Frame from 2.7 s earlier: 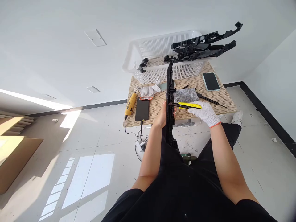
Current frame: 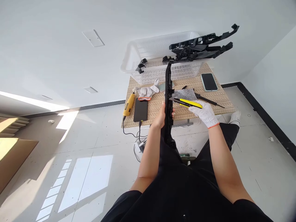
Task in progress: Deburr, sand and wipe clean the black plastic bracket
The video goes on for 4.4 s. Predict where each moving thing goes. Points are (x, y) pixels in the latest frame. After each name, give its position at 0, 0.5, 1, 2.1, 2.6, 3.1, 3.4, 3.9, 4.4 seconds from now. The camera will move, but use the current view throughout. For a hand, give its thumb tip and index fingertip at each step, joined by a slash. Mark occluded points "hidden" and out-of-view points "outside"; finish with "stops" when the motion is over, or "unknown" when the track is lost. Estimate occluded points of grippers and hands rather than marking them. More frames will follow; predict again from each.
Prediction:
long black plastic bracket: (169, 108) (169, 108) (169, 108) (169, 108) (169, 108) (170, 108) (171, 110) (166, 109) (166, 119)
left hand: (164, 100)/(173, 108) (163, 100)/(173, 108) (164, 100)/(173, 108) (165, 100)/(173, 109) (164, 100)/(173, 108) (167, 101)/(174, 105) (171, 105)/(175, 104) (160, 99)/(169, 110) (161, 101)/(168, 101)

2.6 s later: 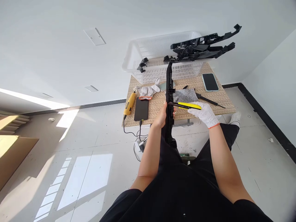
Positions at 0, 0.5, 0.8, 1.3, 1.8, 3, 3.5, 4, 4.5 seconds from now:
long black plastic bracket: (170, 107) (170, 108) (171, 110) (167, 109) (167, 118) (169, 122) stops
yellow and black utility knife: (186, 105) (186, 105) (189, 101) (190, 101) (191, 100) (190, 100) (190, 100) (188, 103) (185, 105)
left hand: (165, 100)/(174, 108) (168, 101)/(175, 105) (172, 105)/(175, 104) (161, 99)/(170, 109) (161, 101)/(169, 100) (162, 100)/(172, 107) (163, 100)/(171, 106) (159, 99)/(171, 104) (161, 99)/(171, 104)

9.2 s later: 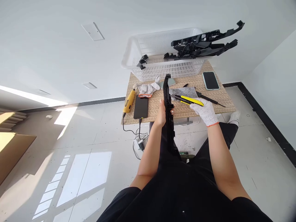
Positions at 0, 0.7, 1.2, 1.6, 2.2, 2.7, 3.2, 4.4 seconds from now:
long black plastic bracket: (169, 120) (170, 120) (170, 120) (170, 120) (172, 122) (170, 124) (171, 126) (173, 127)
yellow and black utility knife: (189, 100) (189, 99) (188, 99) (188, 100) (190, 100) (189, 100) (189, 100) (183, 103)
left hand: (160, 97)/(171, 102) (161, 98)/(172, 101) (162, 98)/(173, 101) (163, 97)/(174, 100) (169, 100)/(174, 101) (159, 97)/(169, 109) (163, 97)/(168, 106) (160, 103)/(157, 95)

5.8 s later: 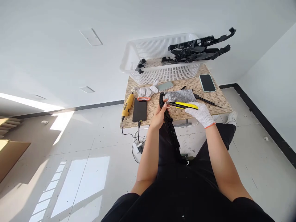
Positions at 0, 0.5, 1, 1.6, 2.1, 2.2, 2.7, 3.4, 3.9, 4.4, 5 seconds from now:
left hand: (167, 104)/(168, 101) (161, 102)/(165, 105) (153, 101)/(164, 103) (155, 102)/(162, 102) (157, 101)/(162, 103) (157, 102)/(162, 103) (158, 102)/(162, 104) (158, 102)/(162, 103) (160, 102)/(161, 103) stops

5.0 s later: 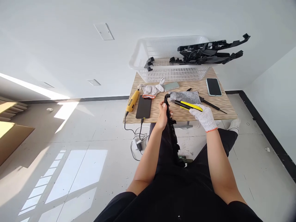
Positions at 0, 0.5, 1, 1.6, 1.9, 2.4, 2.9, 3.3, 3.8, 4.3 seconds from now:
long black plastic bracket: (173, 131) (173, 132) (173, 132) (173, 131) (173, 132) (171, 134) (177, 137) (167, 122) (141, 121) (147, 104)
yellow and black utility knife: (188, 105) (189, 104) (188, 107) (189, 105) (195, 97) (194, 97) (199, 96) (202, 96) (205, 97) (205, 97)
left hand: (167, 102)/(167, 103) (167, 102)/(167, 103) (167, 102)/(167, 103) (168, 103)/(167, 104) (171, 105)/(169, 103) (162, 101)/(167, 108) (154, 101)/(160, 108) (125, 101)/(134, 105) (85, 121)/(97, 118) (172, 107)/(168, 102)
right hand: (188, 111)/(189, 108) (189, 111)/(189, 107) (188, 112)/(188, 108) (190, 110)/(190, 106) (196, 103)/(195, 103) (195, 102)/(194, 102) unknown

